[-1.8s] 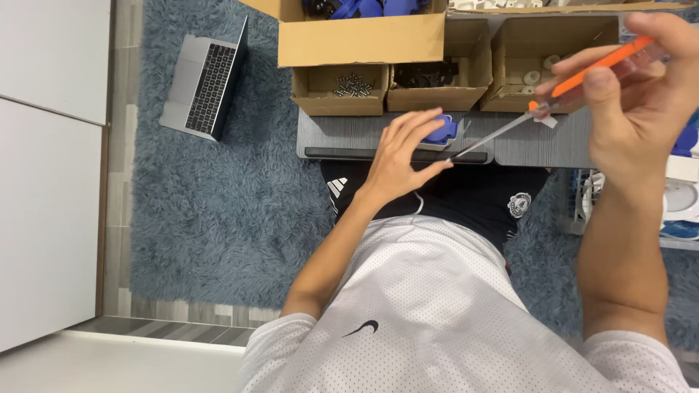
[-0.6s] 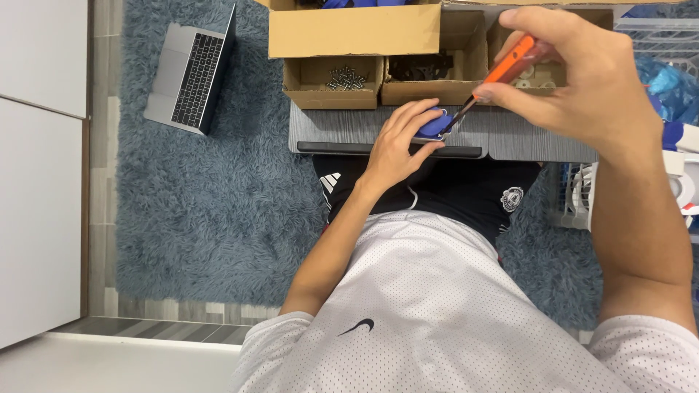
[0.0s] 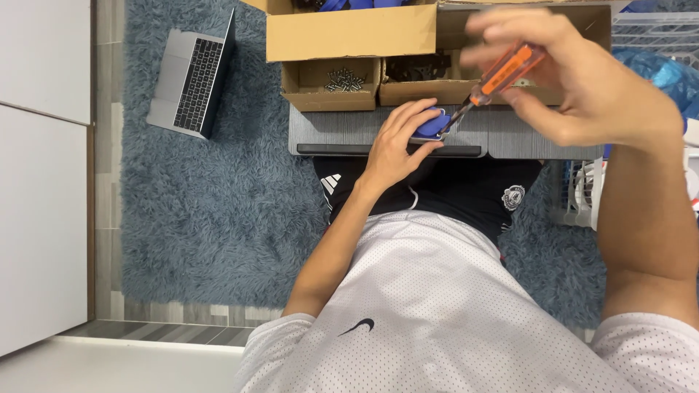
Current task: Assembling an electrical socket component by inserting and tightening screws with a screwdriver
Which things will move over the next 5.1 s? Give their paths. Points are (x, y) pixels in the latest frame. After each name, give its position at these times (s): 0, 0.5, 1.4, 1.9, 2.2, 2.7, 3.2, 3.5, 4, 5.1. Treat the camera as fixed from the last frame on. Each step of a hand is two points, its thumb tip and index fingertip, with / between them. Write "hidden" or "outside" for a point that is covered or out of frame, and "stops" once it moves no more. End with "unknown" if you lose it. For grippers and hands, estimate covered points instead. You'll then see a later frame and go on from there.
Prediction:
orange-handled screwdriver: (490, 87) (492, 83) (493, 87) (489, 88) (489, 89) (491, 88) (485, 88) (490, 87) (480, 89) (476, 90)
right hand: (507, 95)/(492, 35) (465, 77)/(497, 29) (468, 88)/(493, 34) (472, 94)/(487, 37) (503, 93)/(488, 37) (452, 91)/(497, 42) (471, 96)/(480, 42) (444, 88)/(493, 41) (483, 93)/(475, 33) (462, 121)/(483, 50)

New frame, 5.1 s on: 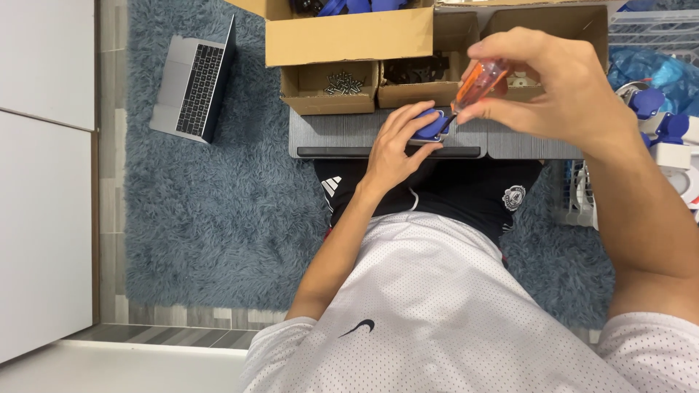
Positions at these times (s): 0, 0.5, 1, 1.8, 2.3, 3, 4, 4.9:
orange-handled screwdriver: (472, 91) (497, 78) (402, 68) (444, 66) (458, 87) (500, 114) (538, 96) (502, 45)
small metal screw: hidden hidden hidden (376, 71) (374, 86) (373, 118) (398, 128) (453, 112)
left hand: (442, 144)/(437, 114) (441, 144)/(436, 116) (437, 145)/(431, 119) (435, 148)/(430, 117) (356, 109)/(351, 98) (371, 122)/(369, 115) (395, 136)/(387, 129) (445, 147)/(429, 107)
right hand: (458, 122)/(477, 51) (483, 82)/(534, 26) (398, 77)/(397, 56) (448, 71)/(480, 42) (470, 94)/(507, 69) (534, 119)/(585, 95) (572, 82)/(653, 28) (496, 34)/(520, 4)

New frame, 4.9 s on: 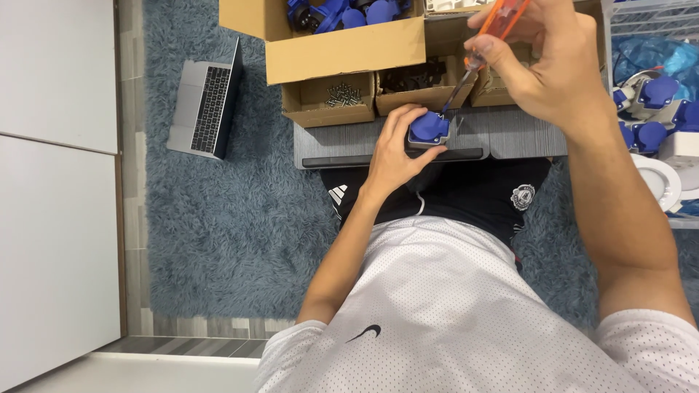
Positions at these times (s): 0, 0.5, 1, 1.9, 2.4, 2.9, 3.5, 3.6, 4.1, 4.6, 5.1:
orange-handled screwdriver: (484, 46) (471, 45) (463, 55) (467, 53) (462, 55) (463, 59) (461, 61) (464, 66) (459, 69) (459, 64) (458, 49)
right hand: (478, 36)/(497, 5) (449, 50)/(482, 26) (473, 68)/(462, 25) (435, 54)/(476, 21) (453, 60)/(460, 3) (461, 68)/(434, 11) (428, 63)/(448, 11) (421, 67)/(454, 11) (468, 84)/(436, 23) (449, 75)/(450, 8) (455, 45)/outside

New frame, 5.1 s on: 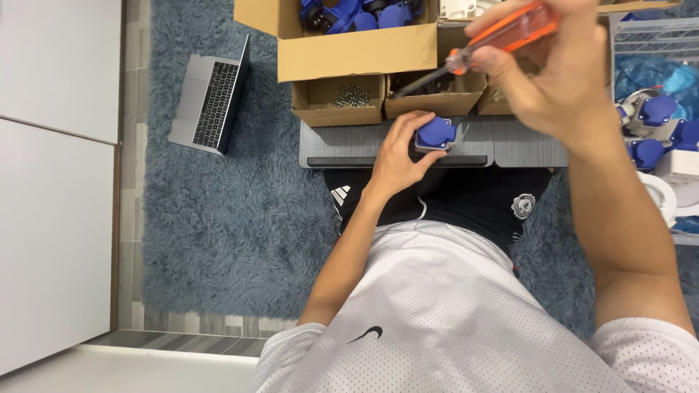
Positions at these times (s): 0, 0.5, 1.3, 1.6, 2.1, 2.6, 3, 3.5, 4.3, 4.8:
orange-handled screwdriver: (475, 52) (395, 74) (454, 70) (481, 80) (525, 107) (524, 120) (526, 123) (534, 118) (533, 92) (521, 77)
small metal screw: hidden hidden (369, 84) (372, 94) (399, 120) (403, 135) (405, 141) (417, 151) (456, 145) (458, 133)
left hand: (444, 153)/(432, 116) (441, 152)/(431, 119) (433, 152)/(429, 117) (448, 153)/(434, 116) (407, 139)/(393, 118) (402, 143)/(400, 130) (402, 144)/(402, 135) (423, 154)/(422, 142) (426, 153)/(443, 127) (448, 156)/(442, 119)
right hand: (472, 48)/(512, 3) (390, 88)/(391, 59) (464, 66)/(497, 46) (519, 69)/(557, 58) (582, 95)/(610, 87) (578, 107)/(604, 97) (580, 112)/(609, 97) (566, 109)/(614, 69) (540, 67)/(590, 22) (524, 53)/(564, 6)

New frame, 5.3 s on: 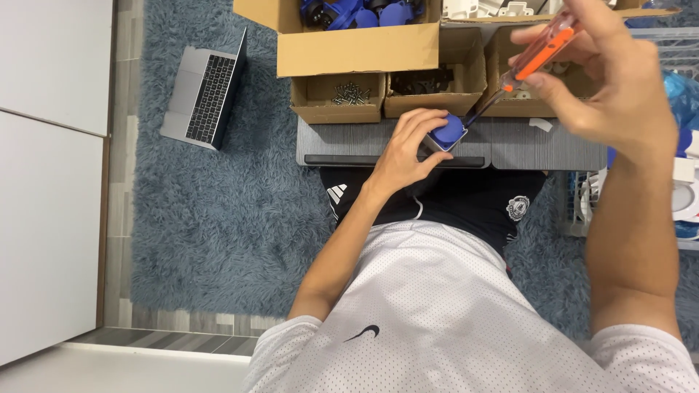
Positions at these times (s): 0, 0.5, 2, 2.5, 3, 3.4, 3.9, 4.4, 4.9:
right hand: (527, 75)/outside (503, 68)/(563, 13) (497, 68)/(536, 6) (522, 75)/(533, 5) (495, 59)/(541, 9) (528, 79)/(532, 2) (480, 74)/(538, 15) (522, 84)/(528, 9) (477, 83)/(534, 21)

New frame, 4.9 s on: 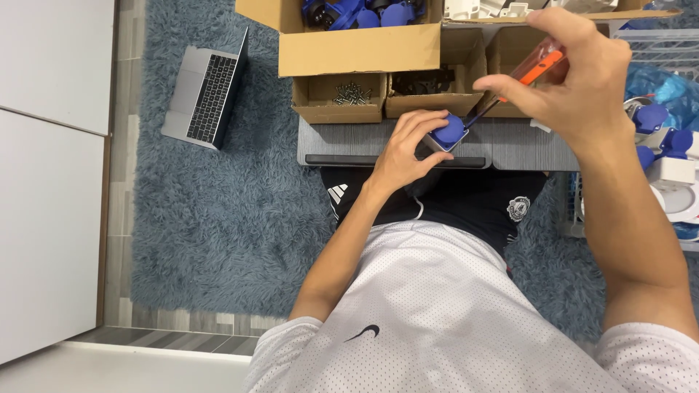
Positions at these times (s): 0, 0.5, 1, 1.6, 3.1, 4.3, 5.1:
orange-handled screwdriver: (518, 81) (512, 79) (512, 76) (517, 74) (507, 80) (400, 73) (475, 66)
left hand: (454, 157)/(447, 122) (454, 157)/(448, 121) (455, 157)/(448, 122) (454, 157)/(448, 122) (454, 156)/(447, 122) (457, 152)/(438, 132) (401, 134)/(395, 121)
right hand: (478, 83)/(535, 22) (515, 89)/(521, 22) (483, 79)/(526, 27) (496, 89)/(528, 21) (500, 93)/(526, 29) (396, 84)/(399, 58) (503, 58)/(545, 33)

